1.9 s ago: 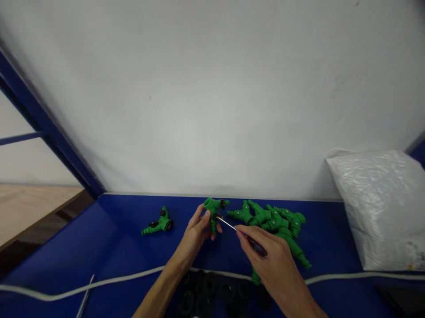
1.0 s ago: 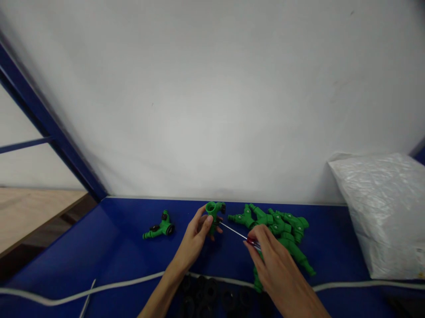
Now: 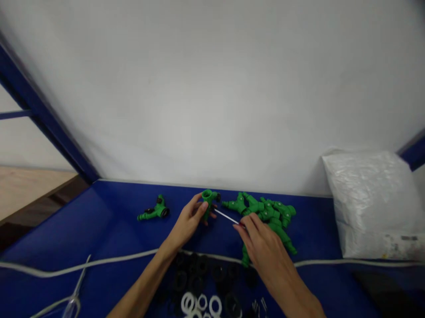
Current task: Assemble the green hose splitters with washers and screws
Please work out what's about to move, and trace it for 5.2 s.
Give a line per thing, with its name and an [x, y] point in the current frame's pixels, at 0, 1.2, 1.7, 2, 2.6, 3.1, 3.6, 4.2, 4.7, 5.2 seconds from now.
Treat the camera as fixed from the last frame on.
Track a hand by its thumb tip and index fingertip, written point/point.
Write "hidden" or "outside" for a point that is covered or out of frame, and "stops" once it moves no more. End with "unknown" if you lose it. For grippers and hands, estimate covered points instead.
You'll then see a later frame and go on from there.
green Y-shaped hose splitter: [210, 201] [208, 208] [209, 210] [206, 209] [207, 208] [208, 216] [205, 215] [207, 214] [207, 212] [213, 217]
red-handled screwdriver: [238, 223] [239, 228] [240, 230] [236, 230] [235, 231] [235, 230] [221, 222] [215, 230] [230, 231] [230, 238]
left hand: [211, 203]/[212, 195] [210, 210]/[209, 201] [211, 212]/[207, 203] [207, 211]/[203, 202] [208, 209]/[210, 204] [206, 208]/[208, 226] [201, 206]/[204, 233] [202, 205]/[209, 233] [203, 207]/[209, 231] [212, 211]/[213, 234]
right hand: [238, 225]/[238, 227] [238, 233]/[237, 231] [246, 235]/[238, 233] [246, 235]/[234, 229] [242, 239]/[234, 232] [254, 236]/[235, 229] [247, 233]/[224, 228] [226, 253]/[215, 238] [236, 234]/[231, 247] [250, 264]/[235, 251]

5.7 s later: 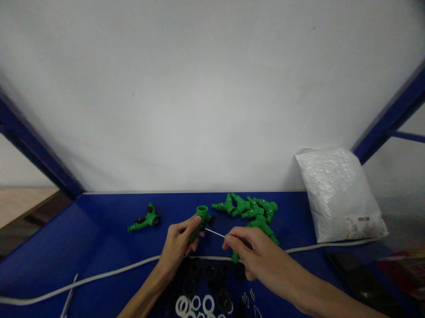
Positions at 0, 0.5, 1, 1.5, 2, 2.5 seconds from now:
red-handled screwdriver: [224, 237] [218, 235] [218, 235] [219, 234] [228, 245] [214, 236]
right hand: [227, 236]/[224, 253] [238, 252]/[219, 237] [239, 253]/[217, 238] [232, 244]/[215, 238] [226, 235]/[220, 244] [243, 257]/[215, 235]

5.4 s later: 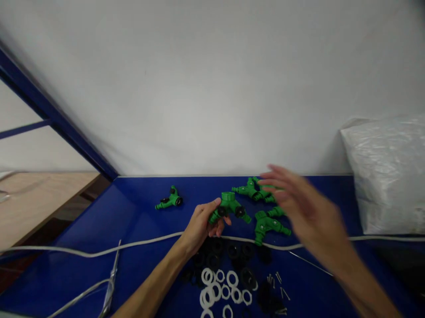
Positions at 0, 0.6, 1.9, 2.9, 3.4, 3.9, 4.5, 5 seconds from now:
green Y-shaped hose splitter: [229, 205] [236, 214] [252, 211] [237, 227] [238, 232] [239, 233] [239, 235] [233, 216]
left hand: [220, 198]/[228, 225] [213, 191]/[221, 205] [236, 245]/[236, 250] [233, 204]/[237, 200] [236, 210]/[238, 208] [235, 212]/[240, 210] [234, 209]/[238, 211] [228, 186]/[227, 201]

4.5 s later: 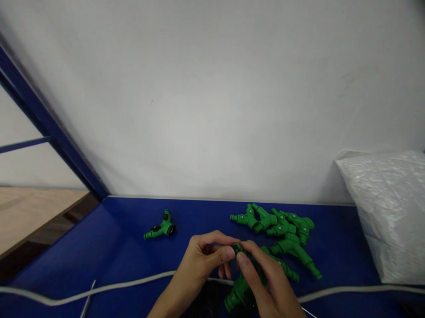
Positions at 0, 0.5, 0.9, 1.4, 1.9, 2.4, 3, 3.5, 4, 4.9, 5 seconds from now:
green Y-shaped hose splitter: [241, 283] [234, 258] [235, 269] [241, 278] [242, 282] [245, 286] [247, 288] [244, 284] [267, 248] [258, 242] [256, 236]
left hand: [236, 248]/[240, 248] [229, 219]/[227, 235] [228, 228]/[225, 239] [228, 240]/[227, 247] [230, 236]/[230, 254] [229, 231]/[234, 248] [233, 232]/[235, 248] [237, 234]/[236, 245] outside unknown
right hand: [239, 257]/[233, 244] [232, 227]/[221, 222] [229, 235]/[219, 242] unknown

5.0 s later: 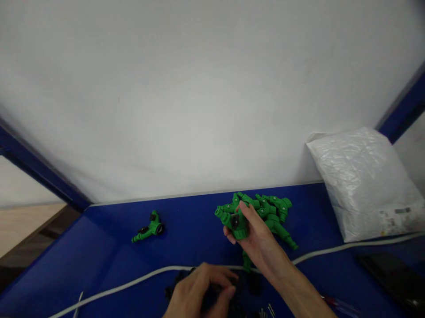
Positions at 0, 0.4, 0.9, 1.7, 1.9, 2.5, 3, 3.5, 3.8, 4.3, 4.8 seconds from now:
green Y-shaped hose splitter: [236, 222] [228, 223] [224, 230] [222, 247] [222, 247] [223, 252] [223, 250] [219, 246] [214, 250] [218, 233] [206, 231]
right hand: [240, 201]/[238, 211] [234, 206]/[233, 209] [228, 213]/[224, 214] [213, 232]/[212, 242] [215, 236]/[210, 232] [214, 242]/[204, 243] [213, 238]/[208, 250] [213, 242]/[206, 251] [211, 248]/[207, 261] [214, 232]/[212, 240] [216, 231]/[210, 212]

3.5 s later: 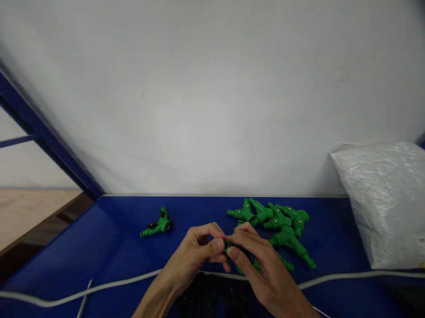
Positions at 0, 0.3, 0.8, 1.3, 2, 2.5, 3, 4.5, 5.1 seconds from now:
green Y-shaped hose splitter: [234, 254] [230, 257] [233, 239] [219, 236] [216, 218] [218, 224] [212, 223] [223, 235] [225, 237]
left hand: [226, 240]/[225, 247] [227, 237]/[227, 253] [227, 238]/[234, 234] [200, 215]/[208, 216] [215, 224]/[206, 211] [219, 232]/[211, 218] [210, 224]/[212, 223] [223, 222]/[228, 231] [226, 225]/[232, 233]
right hand: [229, 248]/[220, 257] [227, 255]/[221, 269] [229, 238]/[226, 246] [230, 237]/[224, 216] [232, 235]/[232, 221] outside outside [232, 238]/[238, 248] [229, 239]/[233, 234]

